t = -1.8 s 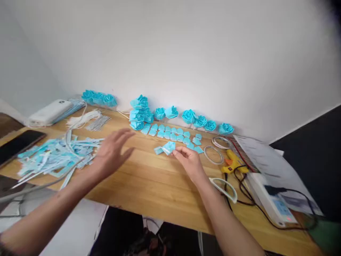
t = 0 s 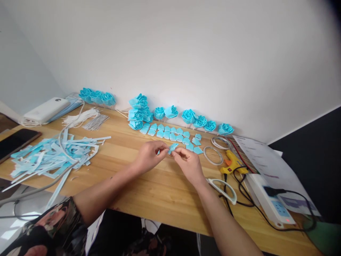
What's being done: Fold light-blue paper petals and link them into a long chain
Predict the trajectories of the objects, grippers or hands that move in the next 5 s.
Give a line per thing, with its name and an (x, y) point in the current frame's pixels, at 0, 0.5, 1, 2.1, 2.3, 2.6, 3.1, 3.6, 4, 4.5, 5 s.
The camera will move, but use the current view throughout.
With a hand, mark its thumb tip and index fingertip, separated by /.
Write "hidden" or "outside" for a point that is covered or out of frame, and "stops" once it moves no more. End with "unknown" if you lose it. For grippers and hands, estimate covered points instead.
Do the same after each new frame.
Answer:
left hand: (167, 150)/(169, 152) (167, 144)/(165, 140) (170, 154)/(165, 158) (168, 152)/(168, 149) (167, 152)/(169, 152) (165, 152)/(168, 153) (165, 149)/(165, 152) (167, 150)/(167, 151) (154, 143)/(153, 145) (165, 155)/(165, 152) (122, 147)/(122, 149)

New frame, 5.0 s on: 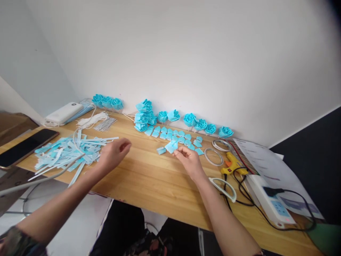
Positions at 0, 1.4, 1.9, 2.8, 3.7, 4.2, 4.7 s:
light-blue paper petal: (172, 146) (180, 147) (178, 149) (169, 156) (169, 156) (171, 154) (171, 151)
left hand: (130, 145)/(130, 147) (161, 140)/(157, 147) (160, 149)/(157, 151) (167, 152)/(169, 145) (167, 153)/(171, 146) (168, 146)/(171, 143) (168, 153)/(165, 155)
right hand: (175, 151)/(174, 155) (186, 143)/(184, 145) (184, 145)/(182, 146) (175, 152)/(174, 147) (174, 152)/(172, 150) (177, 151)/(176, 152) (177, 149)/(175, 150)

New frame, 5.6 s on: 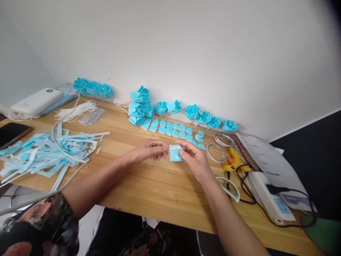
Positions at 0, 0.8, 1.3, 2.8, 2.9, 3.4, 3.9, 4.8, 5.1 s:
light-blue paper petal: (175, 153) (173, 152) (174, 154) (161, 149) (161, 149) (162, 147) (164, 147) (163, 151) (161, 148)
light-blue paper petal: (201, 146) (201, 146) (201, 146) (201, 146) (200, 147) (204, 140) (179, 145) hidden hidden
left hand: (170, 149)/(167, 156) (168, 150)/(165, 152) (170, 151)/(170, 154) (157, 146)/(159, 138) (157, 146)/(158, 143) (158, 143)/(156, 149) (161, 144)/(156, 149) (158, 140)/(157, 144) (159, 141)/(160, 139)
right hand: (179, 151)/(175, 142) (176, 152)/(173, 142) (175, 156)/(171, 143) (203, 152)/(203, 149) (203, 153)/(204, 152) (212, 145)/(209, 146) (184, 146)/(183, 149) (166, 145)/(163, 144) (168, 144)/(166, 145)

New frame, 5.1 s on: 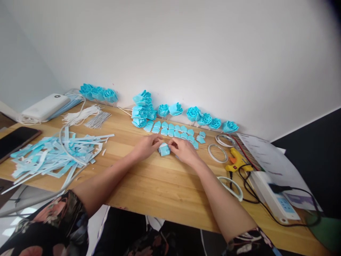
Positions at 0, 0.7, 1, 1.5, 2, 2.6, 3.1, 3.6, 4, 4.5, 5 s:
light-blue paper petal: (164, 149) (165, 143) (166, 144) (167, 143) (167, 144) (166, 144) (166, 144) (166, 145) (166, 145) (167, 141) (163, 148)
left hand: (162, 142)/(163, 141) (162, 143)/(164, 136) (165, 144)/(165, 135) (164, 139)/(164, 132) (163, 140)/(163, 132) (163, 140)/(164, 141) (163, 142)/(164, 143) (162, 142)/(165, 143) (162, 141)/(164, 143) (153, 133)/(153, 134) (93, 142)/(93, 143)
right hand: (170, 145)/(168, 147) (172, 140)/(169, 137) (171, 141)/(168, 133) (171, 141)/(168, 133) (171, 141)/(168, 134) (171, 142)/(168, 133) (169, 144)/(165, 135) (170, 144)/(165, 135) (170, 144)/(165, 135) (173, 138)/(172, 132) (168, 143)/(165, 137)

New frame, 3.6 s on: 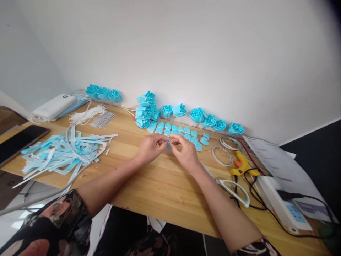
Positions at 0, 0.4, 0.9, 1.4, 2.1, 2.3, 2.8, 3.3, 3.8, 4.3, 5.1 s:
light-blue paper petal: (183, 158) (183, 158) (183, 158) (183, 158) (183, 158) (183, 158) (183, 158) (184, 157) (180, 151) (174, 151) (174, 145)
left hand: (165, 143)/(168, 144) (165, 142)/(167, 144) (156, 134)/(156, 135) (98, 141)/(97, 142) (139, 142)/(142, 139) (162, 147)/(164, 147) (168, 146)/(165, 152) (165, 147)/(161, 153) (157, 137)/(157, 141) (173, 150)/(172, 152) (170, 144)/(169, 146)
right hand: (173, 145)/(168, 136) (173, 145)/(168, 136) (177, 140)/(175, 133) (171, 144)/(168, 138) (171, 143)/(169, 136) (173, 142)/(170, 135) (175, 139)/(173, 134) (191, 152)/(187, 151) (187, 149)/(187, 151) (180, 147)/(177, 142) (178, 148)/(181, 152)

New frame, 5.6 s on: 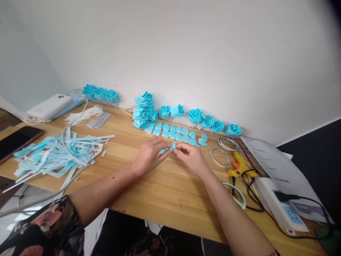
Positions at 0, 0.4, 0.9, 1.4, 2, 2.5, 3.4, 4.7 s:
light-blue paper petal: (173, 146) (171, 148) (171, 148) (171, 149) (172, 145) (173, 144) (168, 155) (169, 148)
left hand: (170, 150)/(171, 149) (170, 151)/(168, 153) (170, 151)/(168, 154) (168, 150)/(170, 152) (123, 126)/(119, 134) (170, 145)/(171, 146) (168, 150)/(165, 153) (168, 147)/(167, 147)

